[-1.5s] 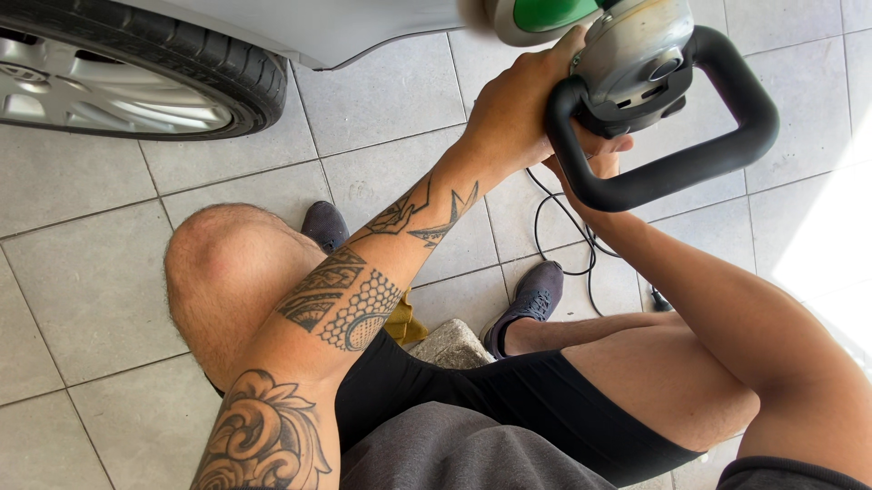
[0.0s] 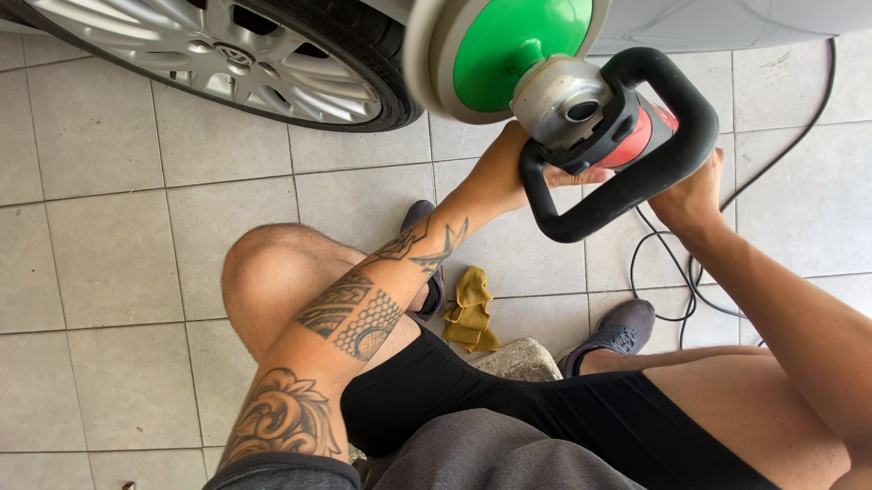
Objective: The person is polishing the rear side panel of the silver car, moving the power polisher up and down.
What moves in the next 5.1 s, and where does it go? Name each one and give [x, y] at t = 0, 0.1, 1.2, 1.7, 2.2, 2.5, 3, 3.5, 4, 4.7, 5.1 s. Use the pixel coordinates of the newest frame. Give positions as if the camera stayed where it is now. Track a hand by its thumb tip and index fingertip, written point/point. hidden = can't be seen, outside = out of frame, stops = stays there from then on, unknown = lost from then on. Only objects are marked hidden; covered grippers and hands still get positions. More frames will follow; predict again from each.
red and black power polisher with green pad: [599, 122] [603, 122] [607, 116] [609, 127] [611, 140] [618, 142] [665, 123] [715, 115] [730, 120] [718, 126] [706, 135]
left hand: [595, 184]/[581, 170] [576, 175]/[559, 187] [580, 133]/[575, 139] [580, 146]/[569, 148] [588, 152]/[580, 154] [595, 154]/[585, 157] [654, 149]/[641, 133] [714, 145]/[691, 114] [733, 148]/[707, 119] [726, 151]/[703, 132] [718, 158]/[695, 127]
right hand: [659, 166]/[661, 175] [661, 165]/[666, 172] [684, 144]/[716, 138] [708, 149]/[721, 136] [707, 164]/[715, 152] [715, 166]/[722, 153] [749, 145]/[768, 139] [783, 138]/[810, 129] [784, 148]/[818, 138] [771, 163]/[807, 151] [760, 174]/[791, 160]

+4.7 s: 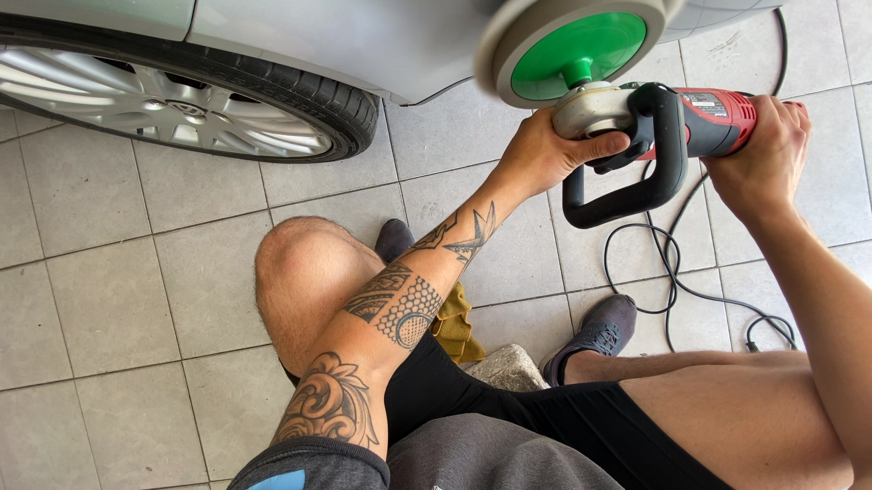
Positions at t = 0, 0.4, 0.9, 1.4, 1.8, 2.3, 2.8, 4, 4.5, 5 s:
red and black power polisher with green pad: [640, 118] [633, 128] [628, 140] [639, 146] [686, 141] [788, 119] [831, 110] [802, 127] outside [821, 114]
left hand: [626, 147]/[616, 129] [623, 154]/[612, 124] [620, 162]/[606, 166] [635, 157]/[619, 178] [686, 145]/[683, 132] [798, 121]/[742, 106] [836, 115]/[784, 107] [801, 127]/[752, 130] outside/[812, 89] [802, 126]/[761, 97]
right hand: [709, 147]/[741, 131] [701, 159]/[728, 142] [685, 183]/[716, 162] [695, 200]/[717, 177] [712, 195]/[742, 191] [735, 181]/[751, 171] [748, 166]/[771, 135] [727, 196]/[736, 174] [788, 164]/[787, 158] [840, 134]/[808, 106]

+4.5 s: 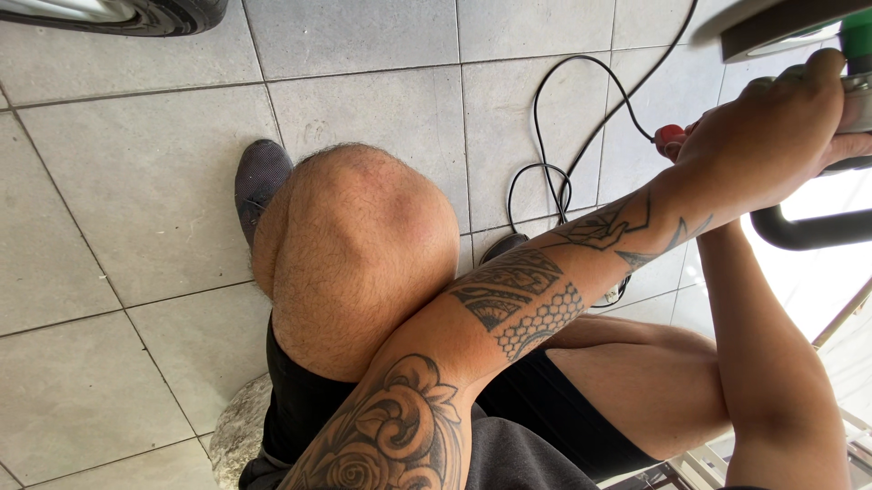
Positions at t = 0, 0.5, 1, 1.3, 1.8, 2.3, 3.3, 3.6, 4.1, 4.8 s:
red and black power polisher with green pad: [838, 116] [791, 115] [720, 119] [697, 119] [659, 113] [725, 109] [652, 106] [627, 102] [591, 99] [601, 107]
left hand: outside/[824, 98] [820, 152]/[765, 88] [747, 148]/[702, 107] [717, 146]/[675, 109] [665, 140]/[631, 112] [723, 150]/[678, 108] [649, 148]/[619, 95] [628, 141]/[598, 93] [588, 134]/[560, 97] [624, 175]/[594, 81]
right hand: [708, 138]/[709, 132] [777, 129]/[752, 86] [660, 150]/[684, 116] [642, 163]/[664, 136] [621, 168]/[632, 165] [700, 116]/[723, 108] [606, 149]/[635, 121] [590, 155]/[621, 131] [568, 160]/[589, 137] [572, 149]/[611, 115]

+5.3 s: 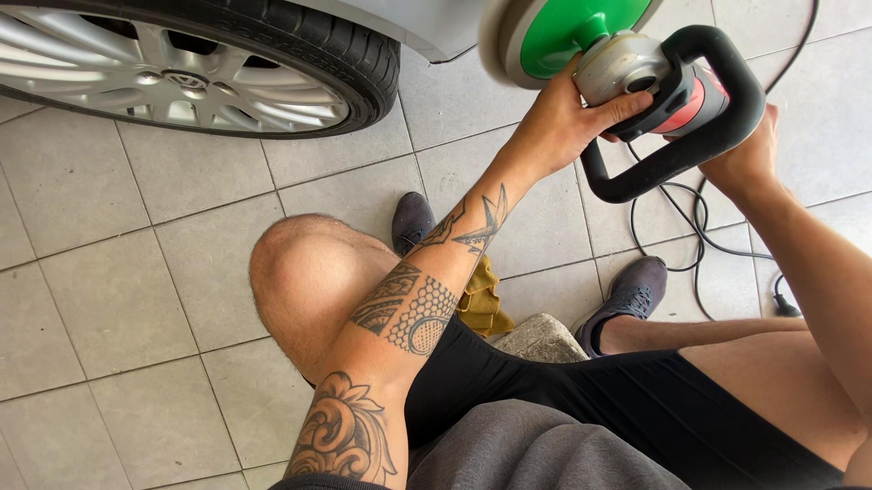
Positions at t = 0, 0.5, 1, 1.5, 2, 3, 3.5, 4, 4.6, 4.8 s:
red and black power polisher with green pad: [654, 88] [606, 99] [590, 89] [523, 74] [555, 35] [573, 17] [692, 10] outside outside outside
left hand: [651, 102]/[635, 45] [603, 110]/[602, 111] [594, 104]/[575, 96] [526, 87]/[506, 95] [529, 50]/[533, 93] [563, 29]/[560, 64] [732, 6]/[683, 57] outside/[854, 32] outside outside
right hand: [698, 130]/[714, 137] [643, 146]/[679, 134] [613, 147]/[637, 139] [557, 133]/[568, 139] [632, 119]/[683, 113] [625, 114]/[673, 110] [719, 108]/[783, 121] [759, 133]/[796, 110] [787, 148]/[828, 153] [806, 147]/[837, 147]

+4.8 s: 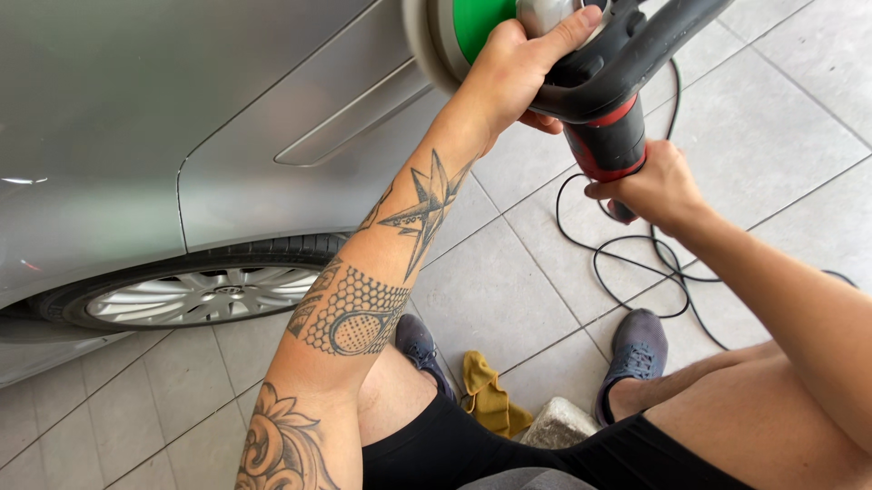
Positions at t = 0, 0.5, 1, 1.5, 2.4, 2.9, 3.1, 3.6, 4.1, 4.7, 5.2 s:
red and black power polisher with green pad: [579, 54] [552, 77] [455, 133] [461, 134] [594, 61] [554, 95] [530, 115] [474, 165] [428, 202] [382, 222] [367, 243]
left hand: [597, 18]/[596, 67] [550, 52]/[556, 79] [435, 127]/[448, 149] [464, 120]/[462, 140] [622, 120]/[580, 73] [562, 160]/[522, 119] [534, 181]/[493, 130] [471, 209]/[455, 165] [431, 233]/[413, 211] [389, 251]/[376, 237] [396, 267]/[374, 242]
right hand: [591, 199]/[616, 189] [574, 208]/[603, 201] [515, 225]/[536, 207] [499, 242]/[520, 225] [554, 211]/[569, 204] [523, 227]/[534, 211] [521, 232]/[535, 211] [492, 254]/[504, 247] [463, 244]/[470, 252] [444, 260]/[450, 256] [429, 283]/[437, 271]

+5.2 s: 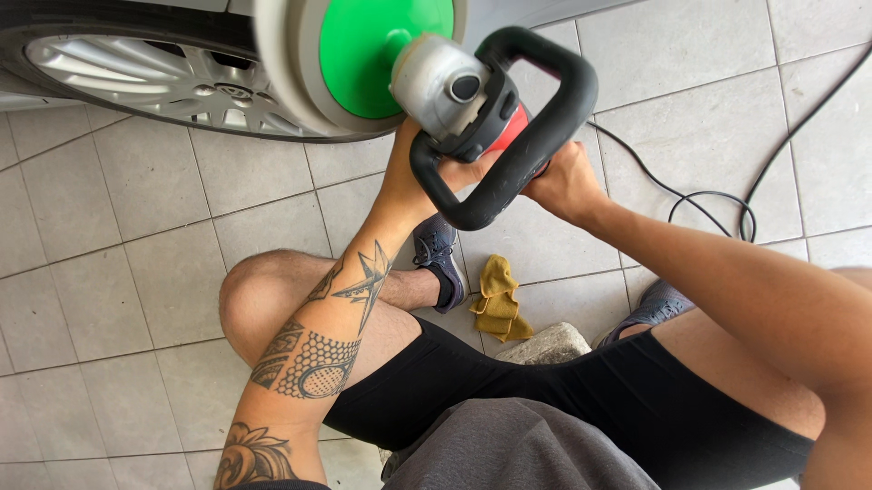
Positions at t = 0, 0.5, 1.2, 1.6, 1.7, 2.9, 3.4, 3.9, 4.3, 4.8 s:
red and black power polisher with green pad: [470, 109] [511, 116] [511, 128] [571, 118] [603, 115] [723, 85] [658, 102] [603, 111] [550, 117] [498, 124]
left hand: [518, 164]/[500, 116] [534, 171]/[513, 122] [524, 171]/[499, 139] [571, 158]/[544, 103] [599, 156]/[582, 117] [681, 148]/[682, 89] [617, 146]/[632, 112] [564, 162]/[575, 132] [542, 166]/[537, 141] [514, 175]/[495, 147]
right hand: [516, 187]/[532, 176] [507, 198]/[520, 187] [478, 200]/[485, 189] [528, 176]/[528, 168] [547, 171]/[552, 154] [599, 157]/[609, 140] [573, 165]/[583, 145] [551, 169]/[559, 145] [534, 171]/[542, 144] [521, 172]/[526, 142]

